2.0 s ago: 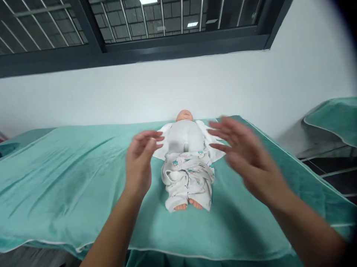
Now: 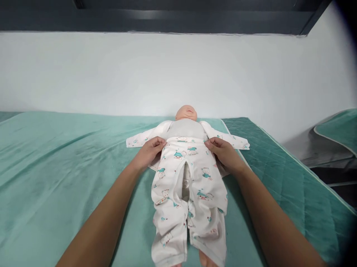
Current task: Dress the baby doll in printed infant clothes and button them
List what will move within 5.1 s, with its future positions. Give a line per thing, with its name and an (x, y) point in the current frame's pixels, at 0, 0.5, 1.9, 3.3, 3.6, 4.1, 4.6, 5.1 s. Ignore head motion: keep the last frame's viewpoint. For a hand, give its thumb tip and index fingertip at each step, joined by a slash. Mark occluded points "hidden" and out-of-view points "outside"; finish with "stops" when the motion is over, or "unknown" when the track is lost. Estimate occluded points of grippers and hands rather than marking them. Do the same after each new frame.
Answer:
baby doll: (186, 128) (186, 128) (188, 123) (184, 116) stops
white printed baby pants: (189, 191) (189, 187) (192, 186) (188, 184) (190, 183) (190, 178) (190, 173) (190, 179)
left hand: (169, 143)/(167, 147) (169, 160)/(169, 149) (174, 148)/(176, 139) (178, 129)/(173, 132) (180, 130)/(178, 131) (178, 123)/(175, 126) (176, 121)/(173, 124) (173, 132)/(178, 126)
right hand: (205, 142)/(207, 146) (212, 153)/(209, 149) (208, 146)/(208, 144) (197, 140)/(198, 139) (199, 132)/(202, 137) (196, 126)/(197, 129) (195, 121)/(196, 124) (199, 128)/(192, 120)

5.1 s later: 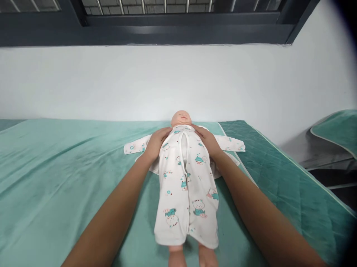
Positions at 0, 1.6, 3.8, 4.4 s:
white printed baby pants: (187, 182) (190, 174) (187, 176) (185, 177)
left hand: (170, 135)/(175, 130) (171, 151)/(176, 148) (165, 149)/(172, 148) (171, 153)/(175, 149)

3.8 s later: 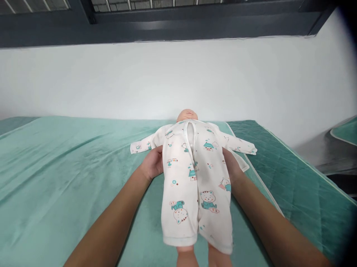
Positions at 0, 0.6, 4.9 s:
white printed baby pants: (195, 178) (193, 178) (187, 181)
left hand: (172, 149)/(179, 148) (178, 153)/(182, 149) (166, 141)/(169, 144)
right hand: (207, 148)/(200, 149) (205, 148)/(201, 147) (213, 138)/(208, 139)

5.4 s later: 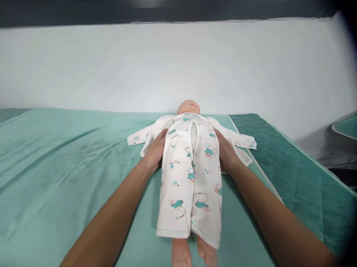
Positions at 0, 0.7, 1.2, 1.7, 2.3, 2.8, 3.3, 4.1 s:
white printed baby pants: (191, 172) (190, 171) (195, 195) (206, 227) (199, 195) (200, 185) (205, 214) (193, 204)
right hand: (213, 131)/(206, 125) (221, 162)/(221, 147) (216, 253)/(213, 235) outside (229, 246)/(226, 228) (231, 249)/(223, 230) outside (196, 254)/(187, 244)

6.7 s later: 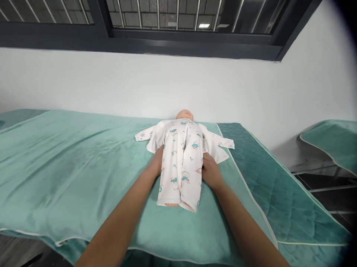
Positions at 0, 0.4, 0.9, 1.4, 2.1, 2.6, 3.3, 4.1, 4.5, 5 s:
white printed baby shirt: (158, 136) (158, 136) (157, 138) (156, 141) (157, 141) (158, 140) (158, 141) stops
left hand: (172, 153)/(174, 149) (173, 156)/(176, 149) (164, 160)/(166, 163) (160, 167)/(165, 170) (161, 162)/(166, 163) (163, 162)/(166, 163) (149, 157)/(147, 152) (146, 155)/(145, 152) stops
right hand: (198, 164)/(195, 168) (198, 162)/(198, 168) (199, 163)/(200, 169) (205, 170)/(199, 172) (207, 167)/(204, 168) (205, 167)/(207, 173) (218, 156)/(219, 153) (205, 150)/(207, 151) (205, 149)/(202, 143) (188, 132)/(185, 127)

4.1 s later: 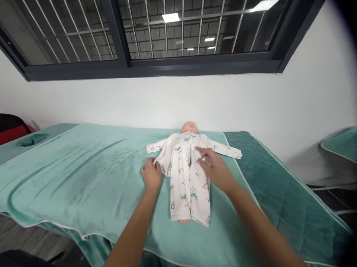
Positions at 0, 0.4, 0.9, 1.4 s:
right hand: (209, 159)/(211, 160) (209, 158)/(207, 152) (194, 142)/(192, 137) (198, 178)/(196, 166)

